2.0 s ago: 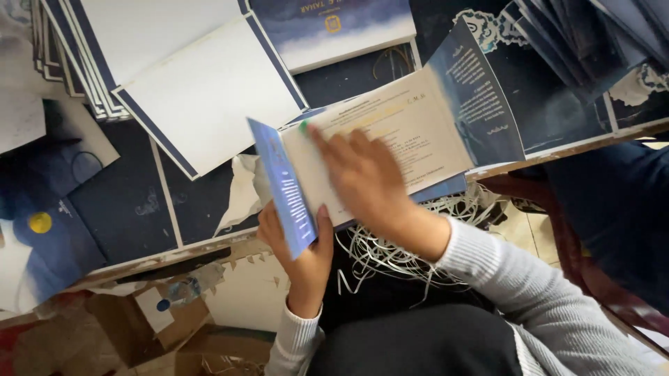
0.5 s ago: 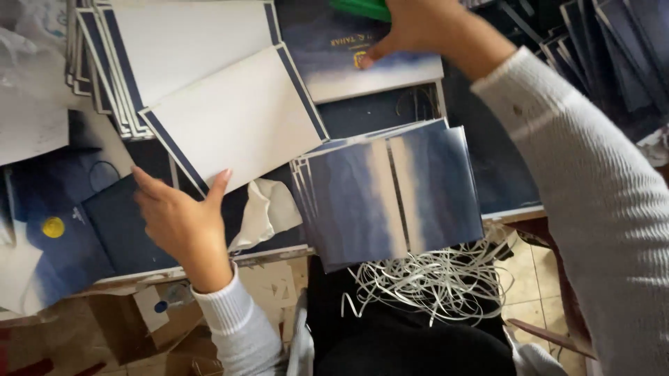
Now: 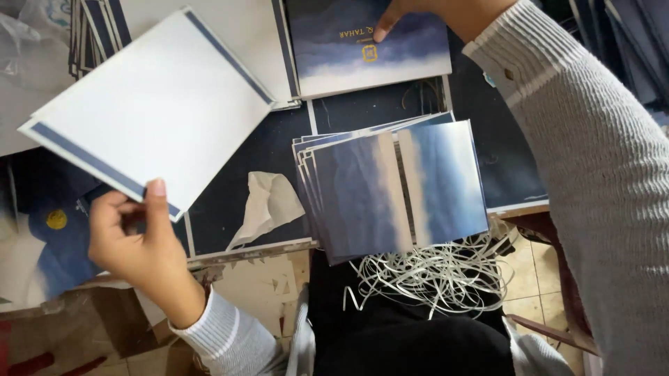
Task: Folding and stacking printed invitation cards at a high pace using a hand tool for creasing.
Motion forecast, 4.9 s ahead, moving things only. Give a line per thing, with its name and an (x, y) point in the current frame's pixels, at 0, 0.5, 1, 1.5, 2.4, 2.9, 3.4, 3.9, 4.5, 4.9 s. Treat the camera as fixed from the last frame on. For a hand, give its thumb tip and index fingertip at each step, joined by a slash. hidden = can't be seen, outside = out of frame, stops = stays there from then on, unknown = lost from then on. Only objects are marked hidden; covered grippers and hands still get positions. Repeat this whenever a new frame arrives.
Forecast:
green creasing tool: hidden (433, 116) (431, 341) (385, 312) (575, 310) (572, 259) (474, 296) (590, 286) outside (660, 279)
blue gatefold card with white back: (152, 115) (136, 177) (400, 165) (473, 199) (510, 258) (263, 247) (54, 242) (218, 240) (474, 367) (401, 288)
navy invitation cover with brown inside: hidden hidden (411, 196) (411, 196) (411, 196) (411, 196) (411, 196) (411, 196) (409, 193) (385, 201)
thin white tape backing strips: hidden hidden hidden hidden hidden (435, 225) (357, 264) hidden hidden hidden
left hand: (152, 179)/(140, 204) (107, 274)/(33, 282) (346, 230)/(339, 215) (391, 250)/(375, 212) (411, 270)/(393, 284) (196, 243)/(196, 274) (16, 259)/outside (130, 197)/(122, 176) (435, 224)/(456, 223) (338, 221)/(370, 210)

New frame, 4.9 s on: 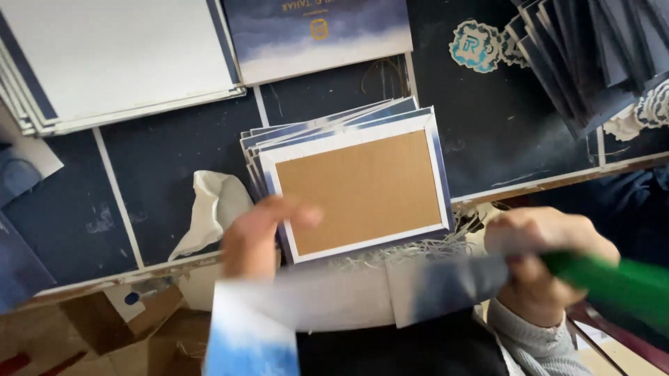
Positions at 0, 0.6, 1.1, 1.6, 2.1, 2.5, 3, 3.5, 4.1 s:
green creasing tool: (612, 280) (466, 196) (439, 173) (440, 168) (445, 173) (460, 168) (451, 167) (439, 158) (483, 169)
blue gatefold card with white back: (355, 298) (355, 209) (354, 193) (356, 184) (359, 183) (361, 185) (356, 183) stops
left hand: (281, 233)/(322, 212) (285, 230)/(270, 243) (269, 219)/(264, 236) (278, 201)/(276, 223) (281, 190)/(278, 213) (282, 185)/(271, 212) (290, 187)/(275, 209) (291, 193)/(277, 212) (282, 184)/(269, 207)
right hand: (517, 262)/(533, 243) (439, 185)/(452, 157) (429, 163)/(437, 129) (433, 158)/(435, 128) (450, 167)/(436, 138) (437, 154)/(445, 143) (435, 158)/(439, 142) (441, 163)/(432, 130) (445, 204)/(452, 208)

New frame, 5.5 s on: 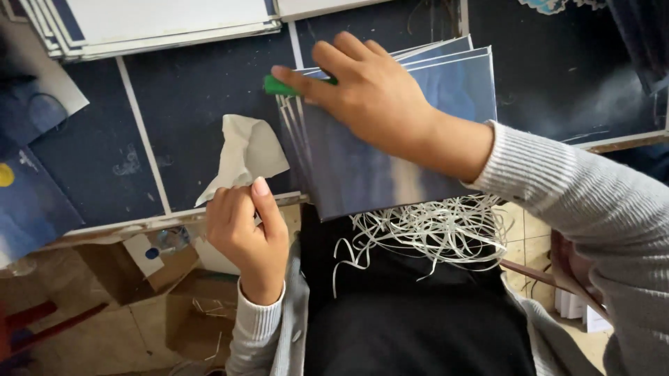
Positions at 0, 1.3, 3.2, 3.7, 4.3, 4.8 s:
green creasing tool: (293, 85) (464, 127) (369, 149) (389, 143) outside (461, 118)
blue gatefold card with white back: (402, 141) (404, 139) (414, 129) (414, 129) hidden hidden
blue gatefold card with white back: (167, 17) (167, 17) (167, 17) (167, 17) (167, 17) outside
navy invitation cover with brown inside: (334, 6) (334, 6) outside (393, 21) (428, 153) (420, 150)
left hand: (254, 183)/(260, 219) (314, 207)/(279, 197) outside unknown
right hand: (318, 78)/(274, 66) (537, 193)/(518, 198) (361, 162)/(388, 142) (389, 149)/(399, 141) (632, 139)/(616, 136) (449, 133)/(473, 116)

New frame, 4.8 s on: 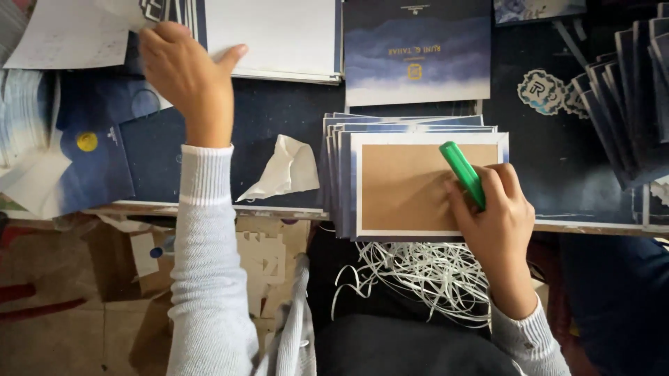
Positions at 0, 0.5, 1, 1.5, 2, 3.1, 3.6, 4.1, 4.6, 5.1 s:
green creasing tool: (463, 174) (498, 189) (369, 223) (369, 271) (477, 276) (528, 268) (590, 259) (650, 250) (550, 218) (494, 180)
blue gatefold card with white back: (270, 37) (264, 11) (450, 112) (457, 139) (477, 223) (353, 129) (614, 161) (416, 231) (415, 200) (410, 181)
navy invitation cover with brown inside: (429, 188) (429, 188) (429, 188) (429, 188) (429, 188) hidden (433, 181) (421, 149) (421, 149) hidden
left hand: (241, 44)/(173, 34) (198, 25)/(176, 9) (365, 185)/(354, 159) (376, 224)/(375, 212) (415, 312)/(422, 225) (379, 225)/(396, 239) (436, 215)/(449, 184) (290, 184)/(322, 180) (350, 211)/(330, 222) (336, 200)/(322, 218)
right hand: (452, 185)/(473, 175) (483, 171)/(493, 161) (396, 197)/(393, 196) (400, 236)/(397, 227) (408, 318)/(433, 303) (493, 312)/(484, 268) outside (599, 249)/(606, 232) (496, 211)/(539, 182) (491, 182)/(494, 147)

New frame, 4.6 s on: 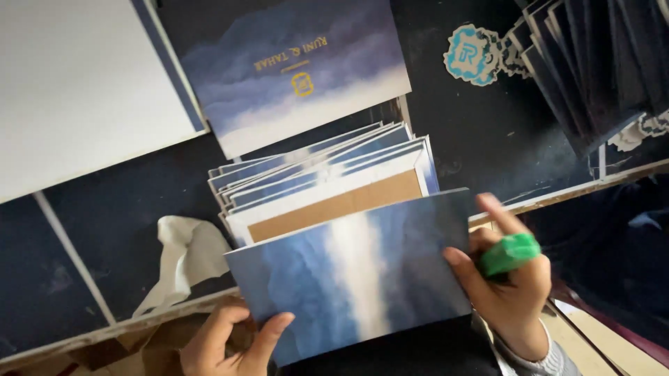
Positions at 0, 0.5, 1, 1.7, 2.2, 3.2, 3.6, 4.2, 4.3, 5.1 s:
green creasing tool: (509, 254) (438, 219) (435, 216) (458, 208) (456, 203) (458, 180) (469, 201) (443, 258) (434, 227) (237, 252)
blue gatefold card with white back: (353, 274) (342, 247) (343, 240) (348, 242) (348, 240) (343, 237) stops
left hand: (282, 308)/(264, 327) (265, 288)/(256, 315) (264, 280)/(260, 307) (264, 261)/(251, 298) (268, 257)/(250, 294) (273, 255)/(256, 293) (267, 252)/(253, 289) (277, 253)/(249, 294) (280, 256)/(247, 298) (194, 343)/(220, 337)
right hand: (449, 250)/(490, 204) (436, 214)/(430, 177) (436, 211)/(428, 175) (432, 203)/(442, 173) (430, 201)/(440, 176) (433, 212)/(439, 169) (440, 245)/(449, 243) (448, 246)/(435, 239) (447, 215)/(422, 214) (279, 230)/(215, 251)

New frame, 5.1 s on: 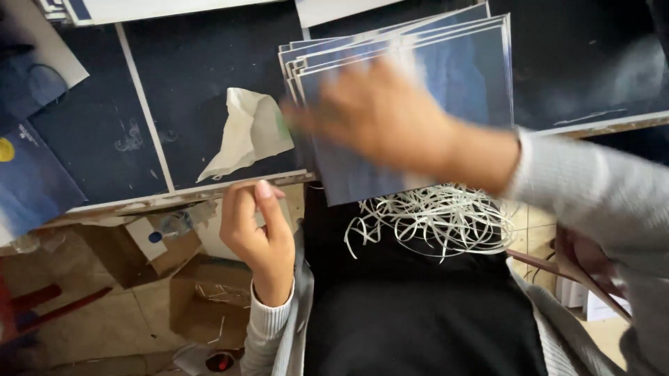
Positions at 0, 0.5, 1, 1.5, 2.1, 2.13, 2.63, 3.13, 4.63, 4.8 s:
green creasing tool: (303, 119) (469, 156) (432, 97) (394, 37) (641, 133) outside (373, 112) (443, 106) (372, 189) (374, 202)
blue gatefold card with white back: (410, 117) (410, 117) (446, 106) (424, 107) (459, 112) (459, 114) (418, 108) (418, 108) hidden hidden
blue gatefold card with white back: (167, 7) (167, 7) (167, 7) (167, 7) (167, 7) (167, 7) (167, 7) (167, 7) (302, 19) outside
navy invitation cover with brown inside: (345, 8) (345, 8) (345, 8) (345, 8) (345, 8) (345, 8) outside outside (469, 99) (469, 99)
left hand: (259, 184)/(278, 196) (383, 202)/(332, 132) (325, 190)/(306, 188) (347, 181)/(302, 162) (363, 172)/(357, 129) (372, 178)/(362, 128) outside outside (290, 142)/(274, 111) (320, 158)/(304, 117)
right hand: (343, 109)/(286, 106) (451, 200)/(476, 140) (636, 114)/outside (422, 94)/(397, 42) (640, 175)/outside outside (389, 133)/(394, 107) (457, 120)/(455, 96) (353, 153)/(366, 120) (365, 135)/(366, 144)

